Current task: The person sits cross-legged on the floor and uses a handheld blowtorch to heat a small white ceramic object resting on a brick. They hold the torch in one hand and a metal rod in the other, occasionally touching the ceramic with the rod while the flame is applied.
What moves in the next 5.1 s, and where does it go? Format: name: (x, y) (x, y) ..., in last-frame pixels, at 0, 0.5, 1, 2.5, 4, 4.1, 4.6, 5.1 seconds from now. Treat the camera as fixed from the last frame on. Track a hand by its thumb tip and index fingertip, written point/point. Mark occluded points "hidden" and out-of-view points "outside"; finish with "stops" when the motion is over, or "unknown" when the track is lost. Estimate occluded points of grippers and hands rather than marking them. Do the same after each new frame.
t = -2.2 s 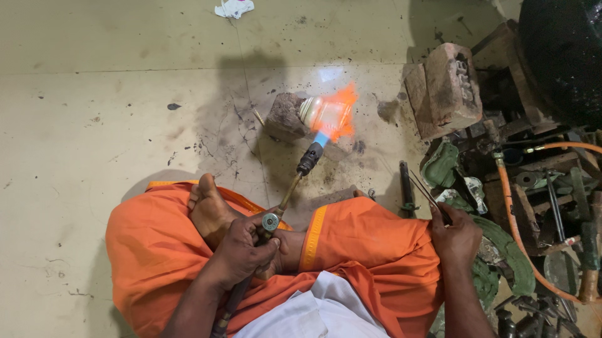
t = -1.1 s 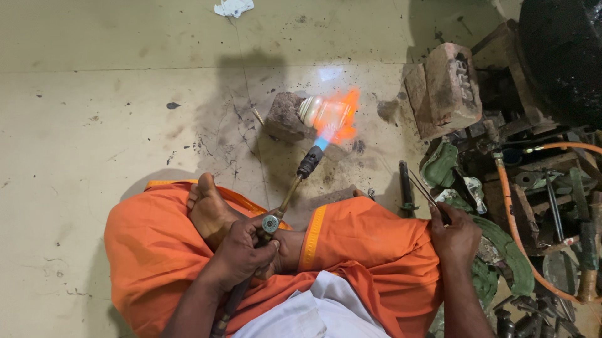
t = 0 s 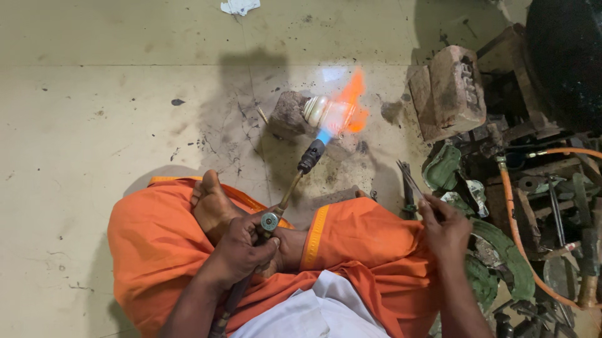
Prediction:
brass gas blowtorch: (280, 207) (250, 203) (252, 196) (254, 195) (287, 199) stops
long metal tweezers: (415, 188) (369, 139) (365, 122) (338, 146) (335, 158) (334, 160) (333, 160) (337, 155)
left hand: (279, 241)/(287, 229) (254, 240)/(261, 223) (251, 235)/(257, 199) (257, 230)/(261, 228) (287, 231)/(292, 205) (289, 232)/(295, 208) (282, 233)/(287, 224) (285, 231)/(288, 230)
right hand: (423, 201)/(428, 194) (383, 150)/(380, 150) (378, 129)/(375, 133) (349, 157)/(349, 151) (340, 171)/(342, 165) (339, 172)/(341, 167) (341, 176)/(341, 167) (342, 167)/(345, 160)

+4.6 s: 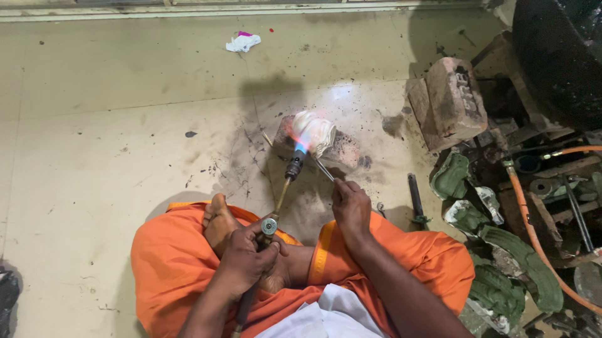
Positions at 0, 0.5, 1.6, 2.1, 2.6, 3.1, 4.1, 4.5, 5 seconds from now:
brass gas blowtorch: (277, 213) (279, 212) (287, 215) (291, 211) (274, 197) (295, 200) (293, 208) (294, 209) (291, 218)
long metal tweezers: (327, 174) (330, 168) (337, 173) (342, 180) (349, 193) (356, 192) (357, 195) stops
left hand: (277, 245)/(282, 236) (280, 243)/(283, 242) (287, 245)/(292, 219) (290, 240)/(297, 225) (281, 222)/(283, 225) (299, 226)/(300, 225) (293, 237)/(296, 236) (294, 239)/(297, 239) (291, 247)/(298, 237)
right hand: (336, 188)/(335, 179) (336, 179)/(338, 173) (343, 184)/(347, 179) (351, 195)/(355, 192) (360, 210)/(366, 203) stops

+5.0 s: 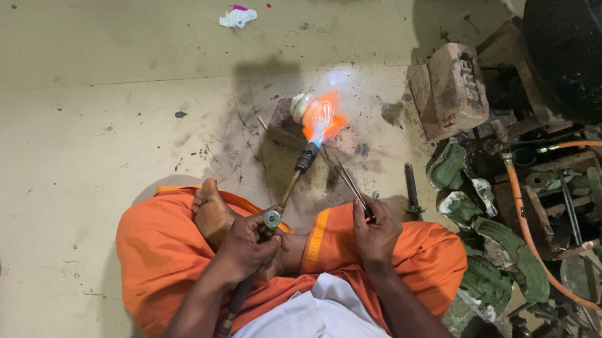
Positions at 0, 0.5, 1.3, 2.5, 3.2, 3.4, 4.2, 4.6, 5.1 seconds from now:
brass gas blowtorch: (281, 206) (279, 204) (277, 202) (278, 204) (283, 207) (284, 207) (278, 185) (269, 185) (297, 222)
long metal tweezers: (351, 185) (351, 184) (351, 185) (349, 185) (349, 185) (350, 186) (348, 186) (351, 186) (373, 193)
left hand: (280, 236)/(287, 226) (277, 235)/(286, 221) (276, 234)/(284, 211) (278, 234)/(286, 218) (280, 238)/(288, 212) (280, 237)/(287, 210) (284, 205)/(285, 207) (279, 206)/(280, 206) (295, 250)/(294, 213)
right hand: (357, 201)/(363, 195) (356, 202)/(362, 195) (357, 202)/(362, 196) (354, 203)/(360, 196) (355, 203)/(361, 195) (356, 203)/(362, 195) (354, 203)/(359, 197) (357, 204)/(361, 198) (372, 209)/(374, 203)

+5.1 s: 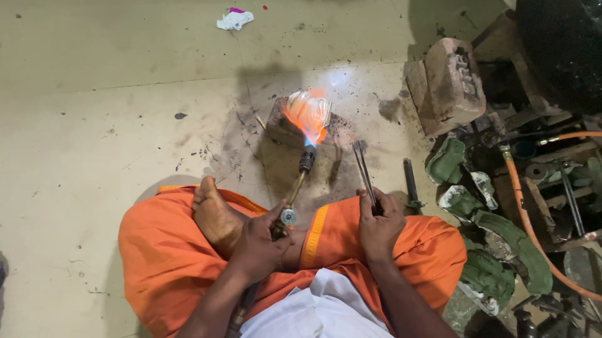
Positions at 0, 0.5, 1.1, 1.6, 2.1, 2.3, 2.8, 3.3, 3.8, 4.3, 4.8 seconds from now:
brass gas blowtorch: (289, 207) (329, 223) (361, 229) (367, 228) stops
long metal tweezers: (365, 177) (394, 188) (428, 196) stops
left hand: (288, 235)/(286, 199) (323, 247)/(321, 214) (354, 254)/(350, 222) (360, 256)/(355, 219) stops
right hand: (365, 193)/(367, 187) (393, 207)/(396, 201) (427, 217)/(427, 214) stops

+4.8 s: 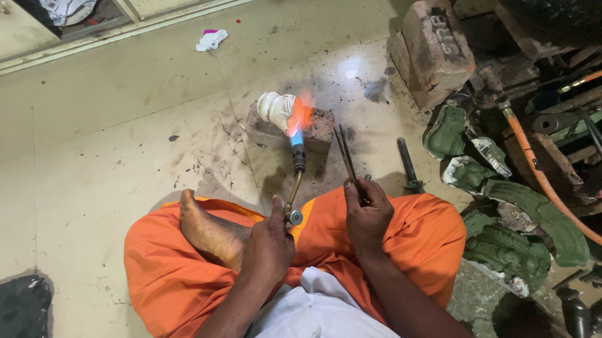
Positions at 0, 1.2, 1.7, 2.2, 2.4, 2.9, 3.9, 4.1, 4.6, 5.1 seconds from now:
brass gas blowtorch: (289, 205) (272, 208) (233, 220) (185, 199) (179, 194) (163, 193) (135, 166) (133, 166) (139, 170) (138, 172)
long metal tweezers: (347, 160) (348, 162) (293, 178) (176, 213) (168, 205) (248, 171) (239, 121) (232, 121) (232, 146) (144, 141)
left hand: (283, 235)/(273, 196) (271, 236)/(256, 196) (233, 246)/(215, 205) (184, 233)/(176, 202) (177, 228)/(176, 203) (162, 219)/(149, 181) (133, 189)/(137, 164) (131, 188)/(136, 163) (138, 191)/(137, 165) (140, 194)/(121, 165)
right hand: (349, 184)/(351, 179) (348, 186)/(351, 181) (292, 201)/(286, 189) (172, 227)/(158, 206) (172, 221)/(160, 199) (245, 179)/(243, 177) (250, 135)/(255, 132) (241, 133)/(247, 135) (245, 158)/(246, 149) (103, 182)/(97, 165)

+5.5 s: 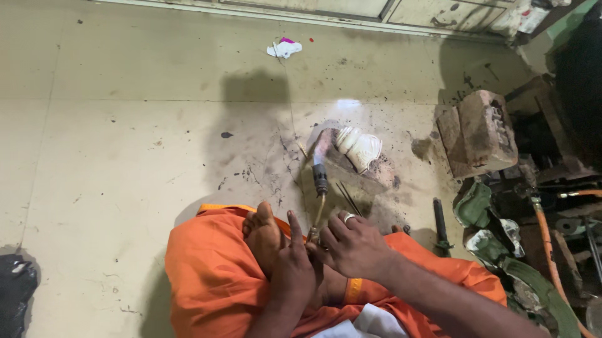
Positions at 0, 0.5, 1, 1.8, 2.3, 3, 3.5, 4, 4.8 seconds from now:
brass gas blowtorch: (314, 227) (321, 232) (314, 220) (312, 223) (314, 223) (318, 221) (323, 219) stops
long metal tweezers: (349, 200) (349, 200) (365, 195) (416, 184) (415, 169) (394, 149) (400, 164) (402, 173) (395, 177)
white bell-shaped ceramic piece: (359, 147) (359, 147) (359, 147) (359, 147) (359, 147) (340, 134) (349, 145) (354, 149) (355, 146)
left hand: (314, 250)/(287, 213) (321, 251)/(291, 211) (314, 249)/(295, 205) (314, 251)/(295, 207) (316, 251)/(296, 208) (321, 247)/(299, 206) (324, 246)/(303, 204) (329, 241)/(307, 203) (329, 246)/(306, 206)
right hand: (313, 247)/(328, 238) (331, 240)/(338, 242) (372, 201)/(370, 203) (419, 200)/(416, 193) (421, 183)/(416, 177) (402, 164)/(399, 161) (402, 179)/(398, 174) (402, 187)/(398, 183) (397, 192)/(395, 188)

